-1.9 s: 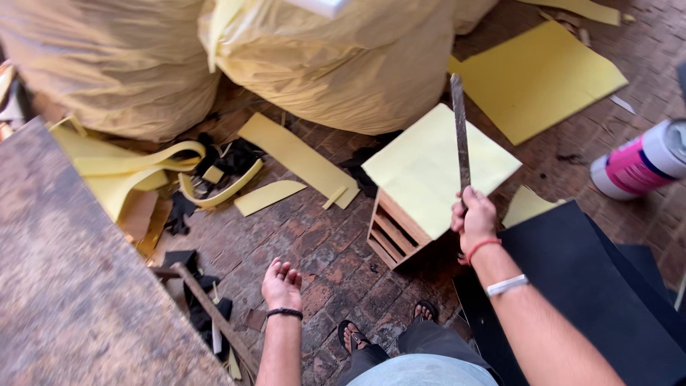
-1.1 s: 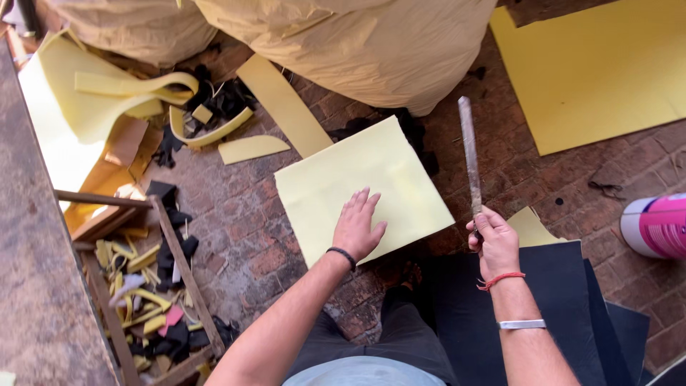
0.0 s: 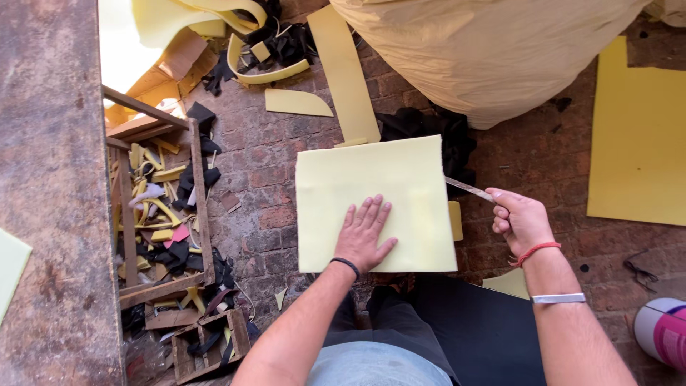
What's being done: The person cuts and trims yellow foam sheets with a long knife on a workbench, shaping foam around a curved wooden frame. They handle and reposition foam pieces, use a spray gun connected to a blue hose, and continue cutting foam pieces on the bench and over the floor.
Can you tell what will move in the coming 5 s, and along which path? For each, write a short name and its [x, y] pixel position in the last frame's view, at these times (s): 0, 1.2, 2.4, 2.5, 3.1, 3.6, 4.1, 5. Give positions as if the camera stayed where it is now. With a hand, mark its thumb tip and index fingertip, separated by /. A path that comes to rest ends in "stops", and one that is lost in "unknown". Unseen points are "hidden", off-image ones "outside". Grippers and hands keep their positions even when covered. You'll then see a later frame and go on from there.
long metal knife: [467, 189] [456, 234] [393, 245] [388, 241] [410, 223] [395, 225] [390, 233] [379, 235]
left hand: [395, 238]/[387, 202] [330, 234]/[349, 234] [425, 213]/[431, 209] [434, 210]/[435, 207] [433, 208]/[432, 207] [428, 207]/[426, 205] [423, 205]/[415, 202] [419, 201]/[411, 197]
right hand: [495, 194]/[486, 191] [412, 287]/[437, 284] [328, 261]/[343, 267] [332, 254]/[355, 259] [374, 234]/[392, 237] [372, 235]/[393, 237] [370, 243]/[387, 244] [360, 247]/[372, 248]

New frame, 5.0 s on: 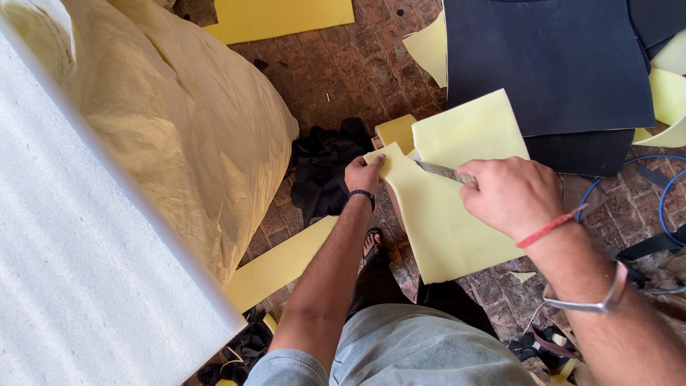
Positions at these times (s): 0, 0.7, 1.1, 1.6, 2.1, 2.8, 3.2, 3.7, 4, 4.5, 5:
long metal knife: [443, 172] [452, 235] [455, 276] [494, 188] [644, 66] [561, 91] [524, 122] [437, 152] [489, 183] [471, 270] [487, 282]
wide yellow foam offcut strip: [416, 212] [403, 207] [384, 207] [328, 189] [270, 207] stops
left hand: [383, 151]/[380, 160] [361, 155]/[358, 162] [352, 158]/[346, 162] [336, 188]/[330, 186] [409, 187]/[387, 166] [504, 203]/[467, 178] [511, 235]/[476, 213] [475, 266]/[454, 278] [467, 239]/[431, 260] [451, 298]/[426, 325] [457, 316]/[430, 342]
right hand: [465, 185]/[457, 175] [464, 241]/[459, 241] [468, 282]/[465, 280] [537, 251]/[526, 224] [566, 186]/[554, 180] [605, 168]/[593, 167] [597, 180]/[586, 182] [503, 151]/[498, 158] [504, 181]/[505, 188] [498, 256]/[503, 260] [508, 276]/[517, 277]

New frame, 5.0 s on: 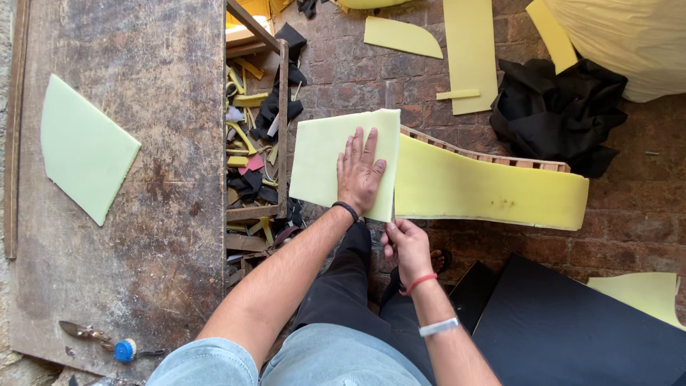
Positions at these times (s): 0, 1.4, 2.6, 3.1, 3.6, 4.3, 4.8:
long metal knife: [393, 209] [384, 232] [501, 135] [540, 151] [675, 150] outside outside
thin yellow foam sliver: hidden [401, 211] [511, 137] stops
left hand: [391, 155]/[377, 121] [388, 154]/[379, 119] [453, 206]/[469, 169] [479, 228]/[507, 191] [537, 233]/[566, 196] [577, 218]/[599, 193] [586, 228]/[618, 197]
right hand: [391, 230]/[386, 237] [383, 288]/[379, 292] [525, 147]/[530, 150] [561, 162]/[558, 168] outside outside outside

